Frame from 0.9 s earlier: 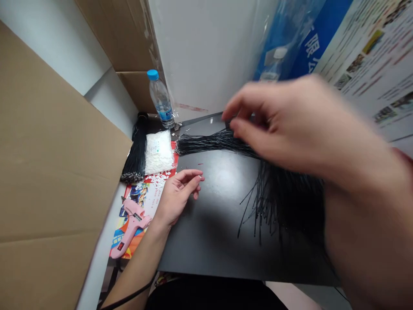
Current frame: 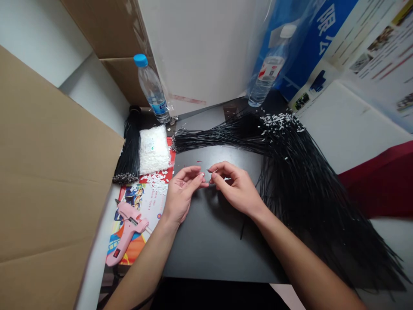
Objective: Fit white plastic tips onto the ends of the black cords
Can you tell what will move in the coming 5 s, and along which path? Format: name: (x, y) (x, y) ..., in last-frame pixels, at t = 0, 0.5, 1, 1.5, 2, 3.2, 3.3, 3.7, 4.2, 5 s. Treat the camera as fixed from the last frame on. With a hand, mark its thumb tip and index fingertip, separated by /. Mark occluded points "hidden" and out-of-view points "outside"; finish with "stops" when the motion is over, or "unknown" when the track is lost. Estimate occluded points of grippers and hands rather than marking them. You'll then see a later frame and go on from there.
black cord: (225, 179) (220, 183) (221, 183) (222, 184) (222, 183) (221, 184) (222, 184) (222, 184) (221, 183) (218, 185)
white plastic tip: (203, 175) (198, 174) (205, 179) (206, 180) (206, 180) (207, 180) (207, 181) (209, 182) (207, 179) (206, 180)
left hand: (206, 176)/(201, 169) (201, 174)/(198, 172) (207, 179)/(205, 177) (207, 179)/(206, 177) (209, 180)/(206, 178) (210, 181)/(205, 179) (210, 181)/(205, 179) (211, 182)/(208, 180) (210, 180)/(205, 178) (209, 180)/(205, 179)
right hand: (211, 175)/(208, 174) (208, 179)/(207, 184) (210, 182)/(209, 187) (211, 183)/(209, 187) (211, 184)/(210, 187) (212, 183)/(207, 187) (212, 184)/(208, 187) (212, 184)/(211, 189) (210, 181)/(207, 185) (209, 183)/(207, 186)

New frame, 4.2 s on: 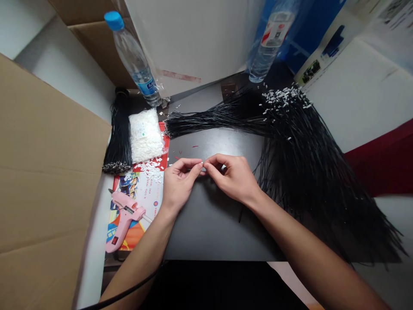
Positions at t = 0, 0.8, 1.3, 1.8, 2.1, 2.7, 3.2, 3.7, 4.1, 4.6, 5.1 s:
black cord: (218, 167) (215, 169) (216, 171) (213, 170) (217, 167) (215, 169) (214, 168) (264, 131) (278, 111) hidden hidden
white plastic tip: (203, 164) (201, 165) (203, 167) (201, 166) (202, 164) (203, 166) (203, 165) (247, 118) hidden hidden hidden
left hand: (206, 164)/(201, 163) (204, 165)/(201, 164) (206, 167)/(203, 166) (204, 166)/(200, 167) (204, 165)/(200, 164) (206, 166)/(202, 166) (205, 165)/(202, 165) (202, 163)/(197, 155) (159, 171)/(165, 166) (165, 167)/(171, 164) (171, 158)/(174, 159)
right hand: (206, 166)/(203, 170) (206, 167)/(203, 171) (208, 169)/(208, 173) (205, 168)/(204, 173) (208, 167)/(205, 169) (206, 169)/(206, 173) (206, 167)/(205, 170) (251, 123)/(250, 126) (261, 105)/(268, 102) (191, 123)/(188, 123) (178, 143)/(175, 145)

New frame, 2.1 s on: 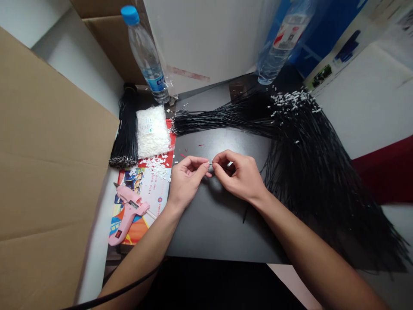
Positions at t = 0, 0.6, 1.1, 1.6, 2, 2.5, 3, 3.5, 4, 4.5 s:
black cord: (225, 166) (222, 168) (222, 167) (276, 132) (288, 113) hidden hidden hidden hidden hidden
white plastic tip: (210, 163) (211, 164) (211, 163) (259, 118) hidden hidden hidden hidden hidden hidden
white plastic tip: hidden hidden hidden hidden hidden hidden (180, 151) (182, 147) (183, 149) (194, 151)
left hand: (212, 163)/(208, 163) (214, 165)/(210, 165) (213, 164)/(209, 163) (211, 162)/(205, 153) (166, 167)/(172, 162) (172, 164)/(177, 161) (178, 155)/(181, 156) (183, 147)/(184, 147) (184, 149)/(182, 146) (196, 152)/(191, 147)
right hand: (216, 166)/(213, 168) (213, 168)/(214, 172) (213, 166)/(213, 168) (263, 123)/(262, 127) (271, 107)/(279, 104) (199, 121)/(196, 121) (185, 140)/(183, 142) (179, 126)/(182, 131) (178, 120)/(180, 127) unknown

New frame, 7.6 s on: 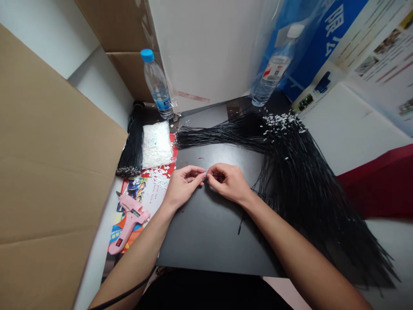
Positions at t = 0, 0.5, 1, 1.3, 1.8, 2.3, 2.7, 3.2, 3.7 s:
black cord: (219, 177) (219, 176) (218, 176) (219, 176) (216, 176) (216, 177) (215, 177) (213, 176) (262, 146)
white plastic tip: (206, 173) (206, 174) (204, 173) (205, 174) (205, 174) (205, 174) (205, 173) (203, 171) (248, 134)
left hand: (208, 175)/(205, 173) (208, 177)/(206, 174) (208, 175)/(204, 174) (208, 175)/(204, 173) (209, 175)/(205, 174) (208, 174)/(205, 171) (207, 174)/(204, 173) (205, 172)/(203, 171) (200, 170)/(199, 164)
right hand: (209, 176)/(208, 179) (209, 177)/(208, 181) (208, 177)/(207, 176) (209, 176)/(208, 179) (208, 176)/(208, 178) (208, 176)/(208, 177) (208, 177)/(207, 178) (205, 174)/(205, 175) (245, 139)/(248, 143)

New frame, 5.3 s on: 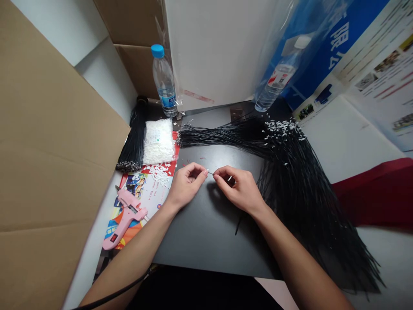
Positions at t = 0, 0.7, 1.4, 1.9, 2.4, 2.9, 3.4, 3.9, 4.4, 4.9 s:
black cord: (223, 177) (302, 142) hidden hidden hidden hidden hidden hidden hidden hidden
black cord: hidden hidden hidden (181, 140) (203, 151) (234, 167) (225, 172) (224, 173) stops
white plastic tip: (208, 171) (295, 132) hidden hidden hidden hidden hidden hidden hidden hidden
white plastic tip: hidden hidden hidden (189, 187) (193, 175) (206, 163) (204, 166) (200, 163) (207, 171) (208, 169)
right hand: (216, 177)/(214, 180) (290, 140)/(288, 143) (193, 147)/(191, 146) (182, 146)/(181, 147) unknown

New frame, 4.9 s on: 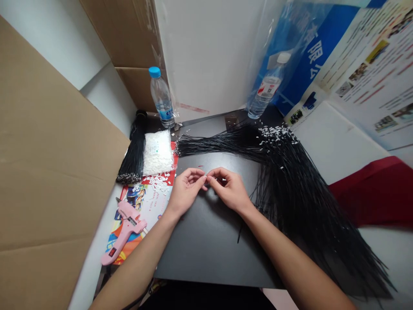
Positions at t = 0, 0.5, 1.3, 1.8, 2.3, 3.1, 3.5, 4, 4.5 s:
black cord: (219, 180) (221, 180) (219, 183) (219, 183) (220, 184) (220, 184) (229, 179) (278, 150) hidden
white plastic tip: (206, 177) (204, 175) (207, 178) (207, 179) (208, 180) (208, 180) (218, 173) hidden hidden
left hand: (209, 178)/(202, 174) (207, 175)/(202, 175) (209, 178)/(206, 177) (211, 179)/(207, 178) (211, 181)/(208, 179) (211, 180)/(207, 180) (204, 177)/(204, 170) (166, 173)/(171, 171) (172, 175)/(175, 176)
right hand: (206, 177)/(206, 179) (209, 174)/(205, 173) (207, 180)/(208, 182) (207, 182)/(209, 184) (210, 184)/(210, 186) (210, 183)/(208, 185) (217, 174)/(217, 177) (269, 147)/(280, 155) (186, 150)/(184, 153)

